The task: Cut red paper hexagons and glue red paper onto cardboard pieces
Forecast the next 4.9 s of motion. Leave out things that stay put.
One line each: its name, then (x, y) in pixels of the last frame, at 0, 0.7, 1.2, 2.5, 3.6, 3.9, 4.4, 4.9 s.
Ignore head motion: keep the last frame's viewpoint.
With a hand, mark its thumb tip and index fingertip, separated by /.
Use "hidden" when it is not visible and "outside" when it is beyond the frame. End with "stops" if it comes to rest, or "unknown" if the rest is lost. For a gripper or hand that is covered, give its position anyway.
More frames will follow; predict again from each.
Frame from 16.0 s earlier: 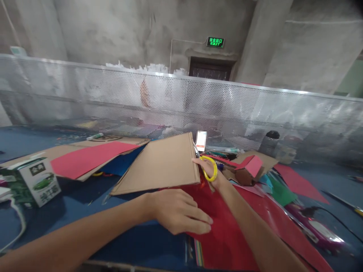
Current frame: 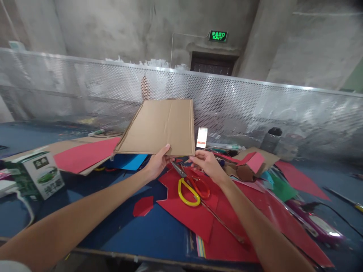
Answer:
large brown cardboard sheet: (162, 127) (151, 120) (146, 120) (159, 121) (161, 125) (161, 125) (160, 121) (157, 120)
scissors with yellow and red handles: (189, 186) (188, 185) (190, 177) (211, 169) (211, 169) (211, 170) (210, 168) (209, 175)
left hand: (171, 145)/(173, 147) (164, 142)/(167, 144) (160, 141)/(162, 143) (163, 142)/(164, 144) (165, 143)/(167, 145) (165, 143)/(167, 144) (164, 142)/(166, 144) (163, 140)/(164, 143)
right hand: (189, 158)/(191, 160) (187, 189)/(188, 178) (190, 183)/(189, 175) (211, 179)/(206, 169) (210, 175)/(206, 169) (209, 176)/(206, 169) (208, 176)/(206, 169) (210, 185)/(204, 175)

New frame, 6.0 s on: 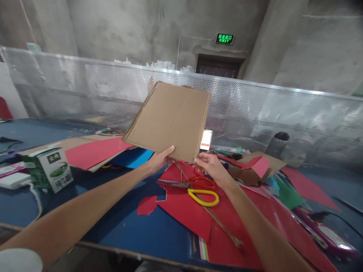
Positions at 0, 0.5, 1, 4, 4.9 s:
large brown cardboard sheet: (172, 121) (176, 121) (185, 129) (200, 125) (200, 128)
left hand: (175, 147)/(177, 149) (177, 152)/(178, 150) (178, 158)/(179, 154) (163, 158)/(163, 157) (164, 156)/(157, 160)
right hand: (192, 160)/(194, 160) (190, 165)/(198, 172) (201, 153)/(204, 154) (227, 145)/(225, 146) (227, 144)/(224, 146)

